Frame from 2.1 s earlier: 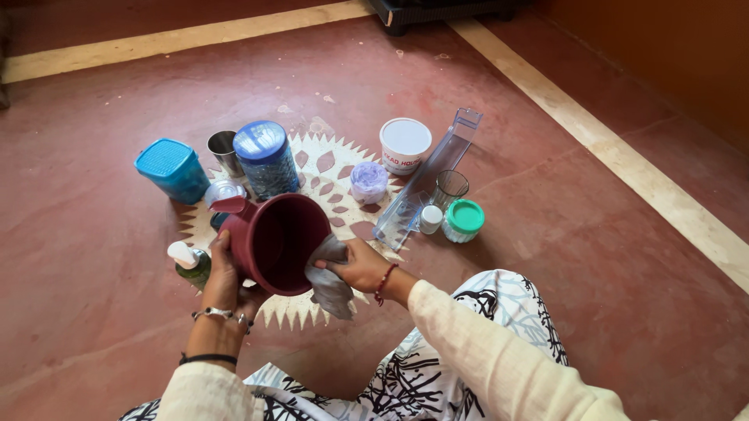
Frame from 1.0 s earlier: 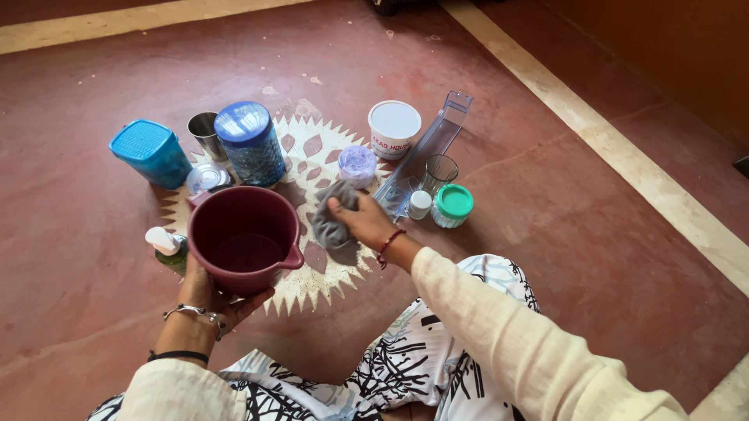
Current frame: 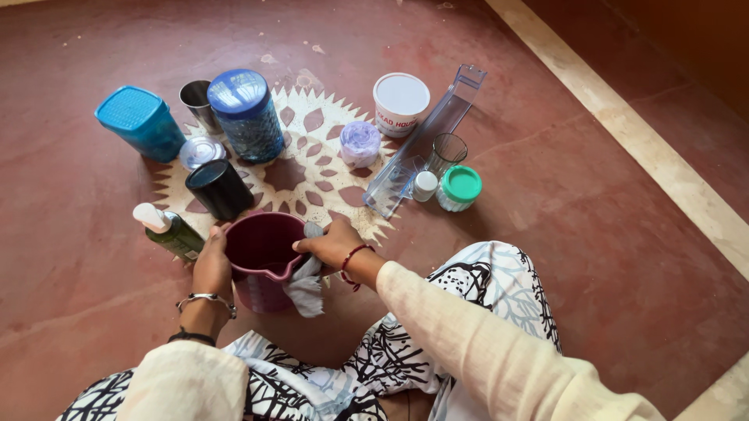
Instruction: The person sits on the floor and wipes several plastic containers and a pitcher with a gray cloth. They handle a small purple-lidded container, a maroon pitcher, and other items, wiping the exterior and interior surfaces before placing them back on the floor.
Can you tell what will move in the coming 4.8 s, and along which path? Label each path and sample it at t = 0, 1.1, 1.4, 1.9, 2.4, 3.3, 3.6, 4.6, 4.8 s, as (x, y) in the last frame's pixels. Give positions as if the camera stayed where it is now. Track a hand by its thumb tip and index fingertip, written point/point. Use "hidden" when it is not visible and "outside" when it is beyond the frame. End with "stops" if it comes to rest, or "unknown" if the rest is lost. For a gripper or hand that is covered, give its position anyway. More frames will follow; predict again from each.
maroon plastic pitcher: (267, 260) (294, 273) (293, 273) (294, 279) (298, 240) (299, 250) (299, 251) (286, 278) (287, 274)
gray cloth: (307, 276) (296, 217) (319, 228) (335, 257) (309, 239) (317, 208) (305, 223) (314, 230) (305, 235)
left hand: (213, 227)/(234, 221) (263, 259)/(253, 206) (259, 262)/(248, 206) (266, 247)/(273, 228) (291, 250)/(282, 230) (298, 252)/(289, 234) (295, 253)/(289, 234) (296, 234)/(287, 223) (292, 232)/(283, 213)
right hand: (298, 246)/(314, 250) (308, 236)/(283, 220) (331, 242)/(322, 221) (312, 250)/(315, 247) (297, 246)/(296, 232) (321, 224)/(305, 215) (308, 250)/(287, 241) (306, 212)/(297, 203) (297, 218)/(287, 209)

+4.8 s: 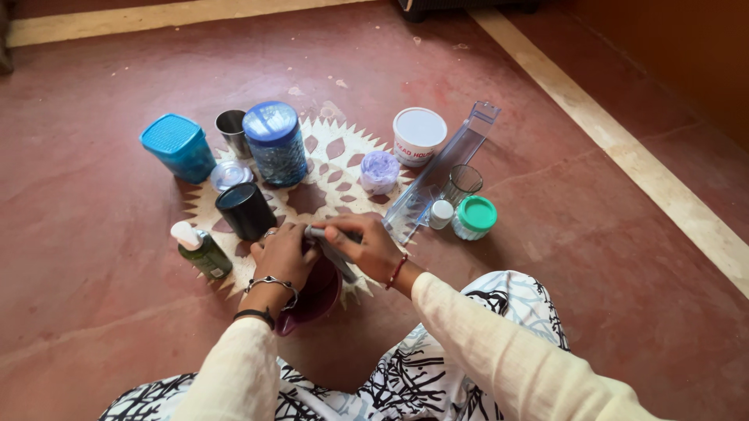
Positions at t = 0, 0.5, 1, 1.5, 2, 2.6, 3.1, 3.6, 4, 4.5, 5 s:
maroon plastic pitcher: (311, 288) (306, 265) (307, 264) (307, 264) (311, 269) (317, 260) (318, 270) (310, 262) (308, 268) (315, 278) (300, 271)
gray cloth: (332, 249) (343, 258) (351, 238) (358, 237) (358, 258) (365, 288) (357, 281) (353, 279) (349, 234) (313, 252) (311, 256)
left hand: (318, 247)/(310, 230) (343, 298)/(292, 226) (336, 300)/(290, 229) (333, 302)/(294, 228) (326, 296)/(332, 233) (326, 277)/(314, 251) (319, 267)/(306, 262) (308, 262)/(297, 254) (302, 255)/(286, 247) (312, 266)/(300, 252) (256, 242)/(290, 244)
right hand: (326, 233)/(317, 224) (344, 234)/(340, 228) (355, 263)/(336, 240) (345, 259)/(327, 235) (363, 263)/(343, 249) (323, 258)/(326, 264) (313, 248)/(337, 268) (320, 253)/(333, 270) (341, 219)/(348, 215) (322, 252)/(314, 238) (319, 279)/(308, 257)

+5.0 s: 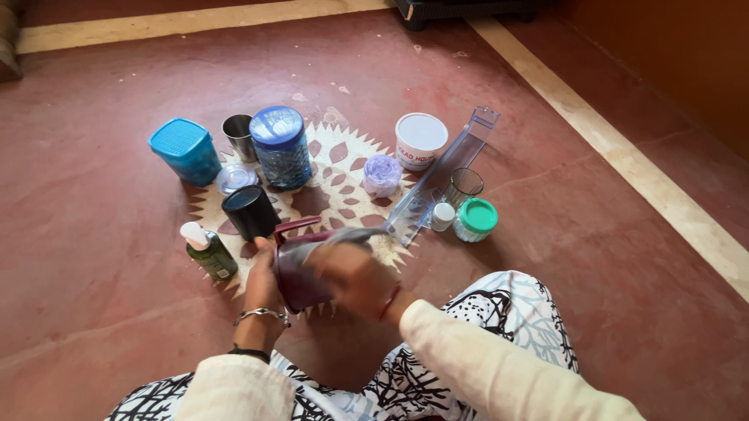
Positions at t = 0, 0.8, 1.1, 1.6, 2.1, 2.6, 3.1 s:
maroon plastic pitcher: (303, 269) (286, 258) (286, 250) (308, 268) (293, 235) (276, 246) (281, 256)
gray cloth: (316, 253) (307, 252) (340, 236) (300, 246) (335, 286) (333, 258) (314, 245)
left hand: (261, 240)/(293, 242) (250, 233)/(274, 227) (261, 243)/(266, 231) (268, 232)/(294, 240) (236, 233)/(257, 227) (232, 243)/(248, 238) (235, 247)/(251, 248)
right hand: (324, 275)/(313, 253) (321, 277)/(317, 279) (336, 245)/(337, 234) (301, 267)/(302, 235) (347, 208)/(313, 226) (325, 235)/(314, 249) (327, 238)/(308, 220)

